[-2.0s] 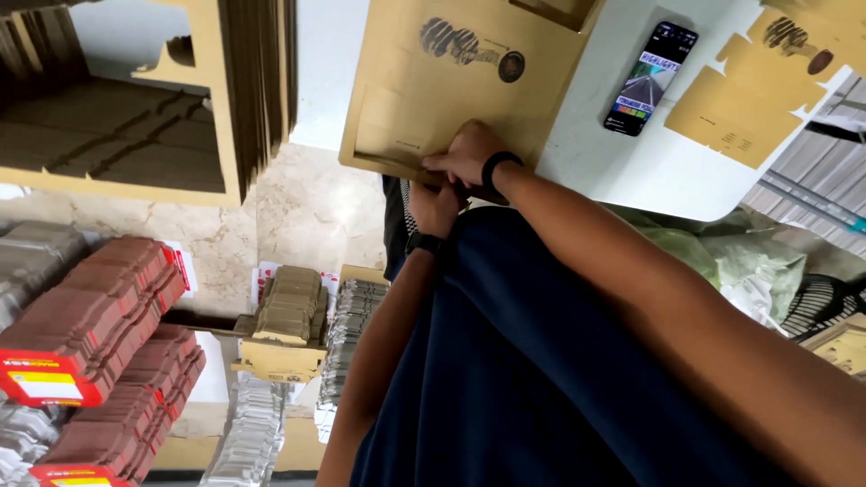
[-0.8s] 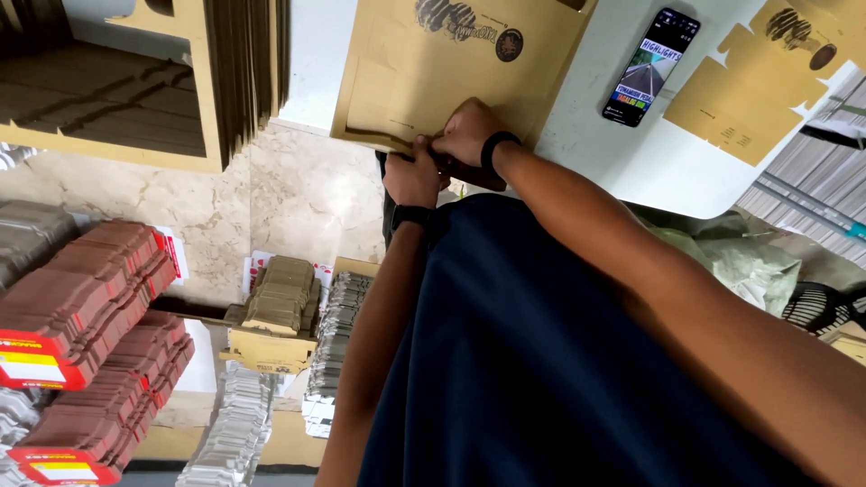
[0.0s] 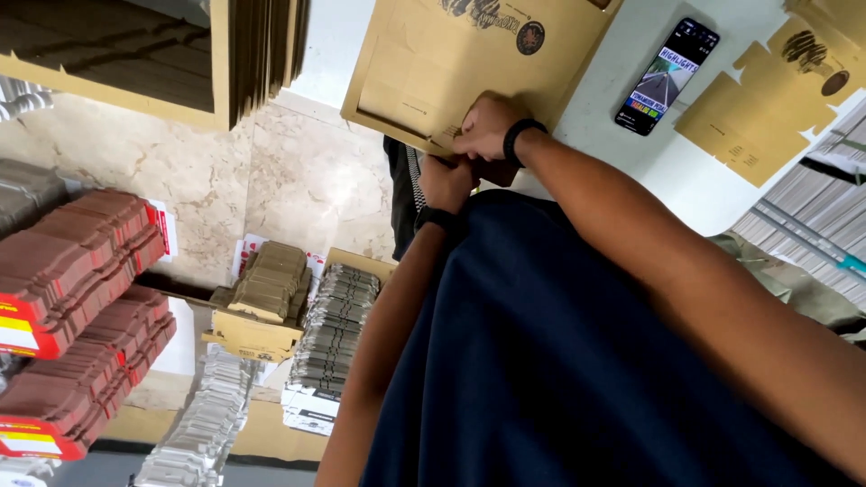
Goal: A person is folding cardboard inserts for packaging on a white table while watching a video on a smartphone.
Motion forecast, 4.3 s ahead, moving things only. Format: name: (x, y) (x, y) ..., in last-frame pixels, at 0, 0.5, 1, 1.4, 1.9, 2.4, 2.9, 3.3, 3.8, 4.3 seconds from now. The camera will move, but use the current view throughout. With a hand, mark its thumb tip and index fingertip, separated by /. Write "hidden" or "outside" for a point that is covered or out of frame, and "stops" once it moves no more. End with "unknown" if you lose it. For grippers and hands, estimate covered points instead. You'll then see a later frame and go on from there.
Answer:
stack of printed brown die-cut cardboard sheets: (474, 54) (479, 53) (478, 50) (477, 50) (478, 54) (478, 60) (485, 49) (500, 22) outside outside
left hand: (470, 153)/(454, 153) (475, 154)/(469, 166) (470, 157)/(467, 164) (440, 144)/(419, 136) (427, 147)/(420, 150) (422, 128)/(441, 146) (375, 94)/(333, 60) (392, 96)/(355, 31) (492, 156)/(578, 85) (491, 135)/(581, 84)
right hand: (448, 149)/(474, 157) (464, 145)/(474, 155) (455, 146)/(471, 152) (442, 142)/(465, 152) (448, 137)/(456, 149) (450, 138)/(460, 145) (468, 116)/(474, 140) (516, 153)/(506, 175) (521, 165)/(493, 179) (517, 171)/(497, 181)

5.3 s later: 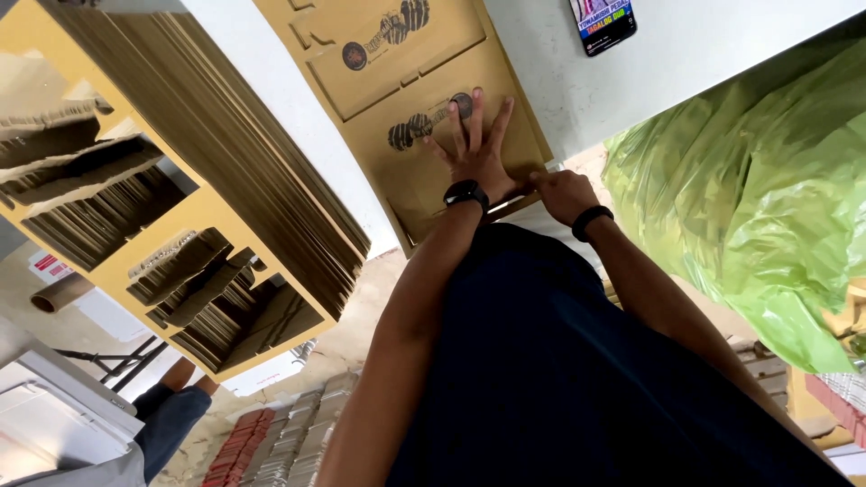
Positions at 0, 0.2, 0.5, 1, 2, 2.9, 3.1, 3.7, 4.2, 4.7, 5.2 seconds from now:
left hand: (541, 175)/(508, 101) (496, 174)/(506, 100) (529, 179)/(509, 98) (486, 166)/(512, 99) (513, 179)/(489, 101) (509, 175)/(486, 100) (496, 173)/(488, 101) (531, 164)/(487, 101) (514, 172)/(488, 100) (510, 172)/(483, 99) (372, 147)/(359, 151)
right hand: (536, 175)/(540, 195) (545, 183)/(549, 196) (536, 175)/(548, 193) (543, 179)/(541, 201) (524, 170)/(534, 170) (517, 171)/(544, 167) (528, 170)/(543, 172) (533, 167)/(539, 168) (526, 162)/(540, 165) (522, 166)/(540, 160) (529, 160)/(549, 149)

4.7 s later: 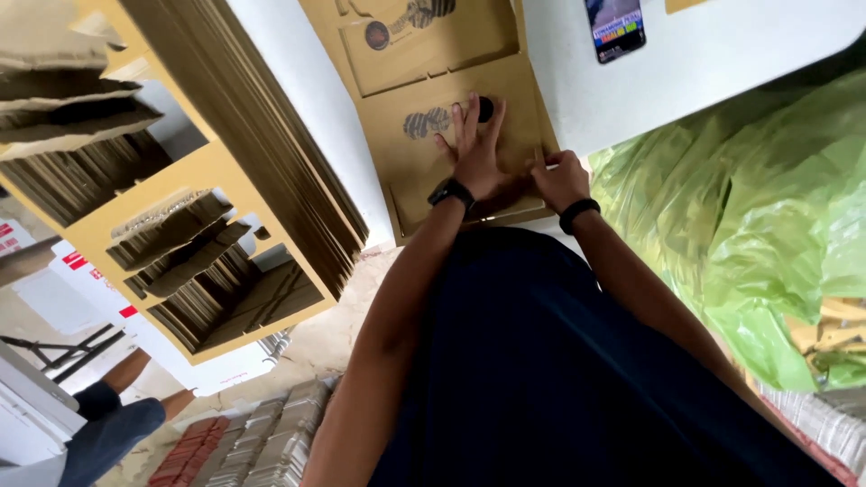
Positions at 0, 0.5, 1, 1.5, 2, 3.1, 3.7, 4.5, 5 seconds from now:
stack of printed brown die-cut cardboard sheets: (438, 97) (446, 93) (453, 100) (449, 97) (441, 93) (443, 99) (447, 99) (451, 102) (458, 96)
left hand: (519, 172)/(501, 97) (386, 134)/(369, 139) (401, 130)/(393, 140) (399, 130)/(390, 149) (385, 140)/(387, 158) (401, 179)/(395, 176) (415, 202)/(403, 207) (412, 187)/(425, 192) (444, 197)/(442, 190)
right hand: (530, 166)/(547, 163) (539, 161)/(558, 152) (409, 145)/(432, 165) (407, 147)/(431, 162) (413, 146)/(426, 161) (398, 163)/(423, 170) (397, 164)/(426, 171) (397, 169)/(430, 176) (409, 167)/(432, 177)

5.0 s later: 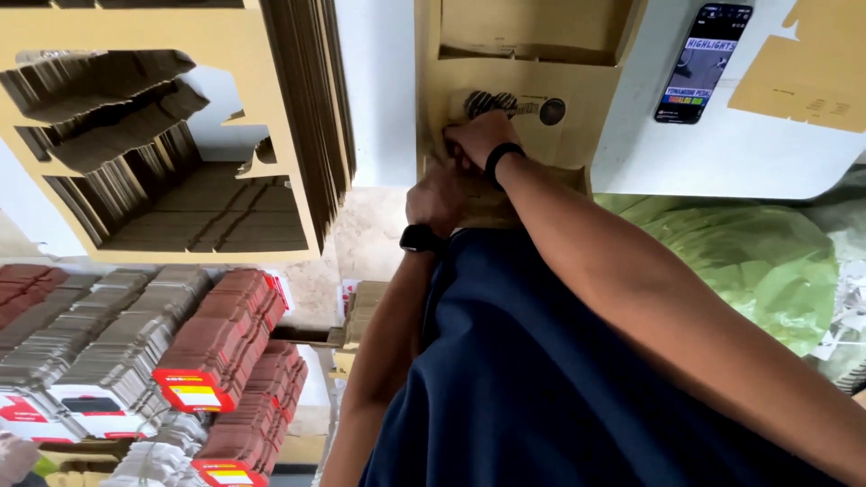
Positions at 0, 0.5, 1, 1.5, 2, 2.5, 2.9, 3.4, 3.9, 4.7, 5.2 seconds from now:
stack of printed brown die-cut cardboard sheets: (522, 84) (515, 88) (514, 84) (514, 84) (516, 79) (512, 63) (520, 73) (500, 63) (510, 62) (512, 70) (514, 72)
left hand: (456, 178)/(455, 168) (431, 154)/(418, 160) (458, 151)/(431, 136) (440, 131)/(408, 115) (450, 110)/(435, 99) (500, 118)/(493, 120) (441, 123)/(417, 88) (419, 116)/(401, 91) (446, 121)/(392, 49) (566, 117)/(485, 42) (566, 113)/(479, 41)
right hand: (437, 132)/(456, 155) (448, 141)/(463, 165) (472, 163)/(476, 170) (461, 137)/(466, 166) (462, 119)/(475, 144) (462, 95)/(461, 104) (526, 111)/(523, 119) (554, 114)/(582, 110) (587, 105)/(592, 93) (584, 107)/(582, 105) (593, 109)/(591, 116)

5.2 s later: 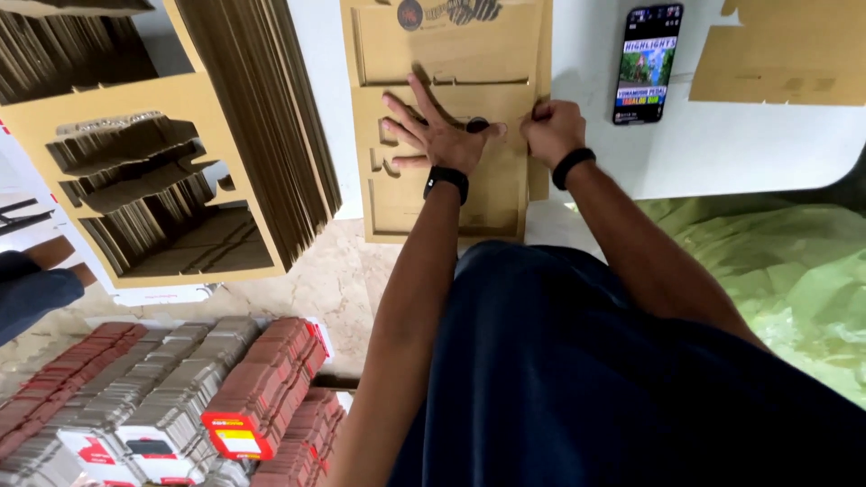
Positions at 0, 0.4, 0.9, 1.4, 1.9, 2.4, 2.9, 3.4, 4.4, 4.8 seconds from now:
stack of printed brown die-cut cardboard sheets: (447, 101) (449, 102) (450, 103) (442, 98) (433, 101) (435, 102) (434, 103) (431, 102) (431, 91) (432, 87)
left hand: (506, 131)/(406, 80) (504, 137)/(410, 77) (474, 150)/(408, 80) (516, 152)/(435, 79) (506, 149)/(418, 86) (492, 158)/(416, 95) (486, 155)/(411, 91) (485, 157)/(410, 91) (476, 123)/(408, 84) (477, 127)/(412, 80)
right hand: (529, 124)/(528, 131) (509, 106)/(516, 116) (485, 140)/(525, 153) (513, 152)/(518, 145) (516, 161)/(519, 157) (520, 175)/(517, 169) (511, 177)/(510, 168) (496, 172)/(513, 176) (485, 172)/(516, 181) (482, 172)/(520, 170)

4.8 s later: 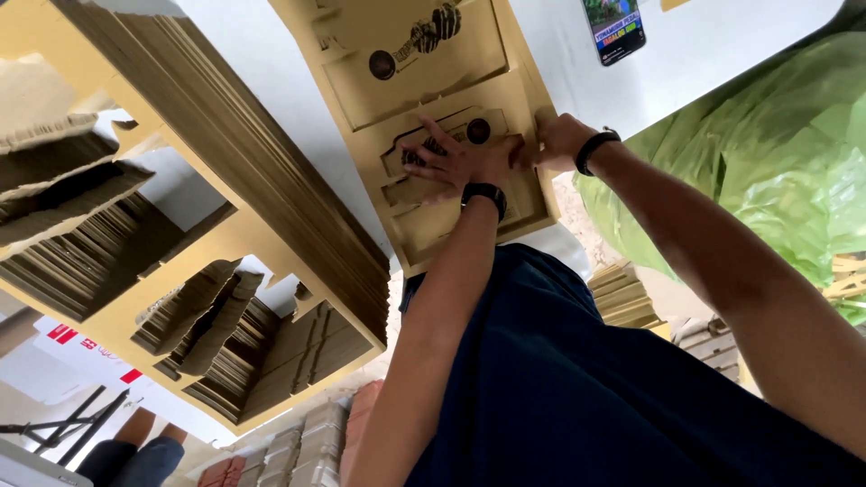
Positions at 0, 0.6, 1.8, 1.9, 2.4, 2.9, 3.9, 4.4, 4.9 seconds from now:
stack of printed brown die-cut cardboard sheets: (433, 114) (437, 104) (438, 109) (438, 111) (444, 111) (441, 108) (437, 104) (444, 97) (448, 88)
left hand: (487, 128)/(417, 116) (438, 115)/(415, 92) (524, 174)/(480, 115) (516, 168)/(479, 116) (522, 171)/(476, 113) (518, 179)/(501, 114) (512, 182)/(498, 113) (527, 176)/(500, 112) (478, 181)/(488, 126)
right hand: (517, 166)/(547, 147) (512, 156)/(533, 155) (519, 154)/(543, 142) (513, 156)/(535, 155) (531, 130)/(520, 154) (533, 127)/(542, 162) (514, 108)/(523, 127) (521, 108)/(522, 126) (535, 99)/(528, 119)

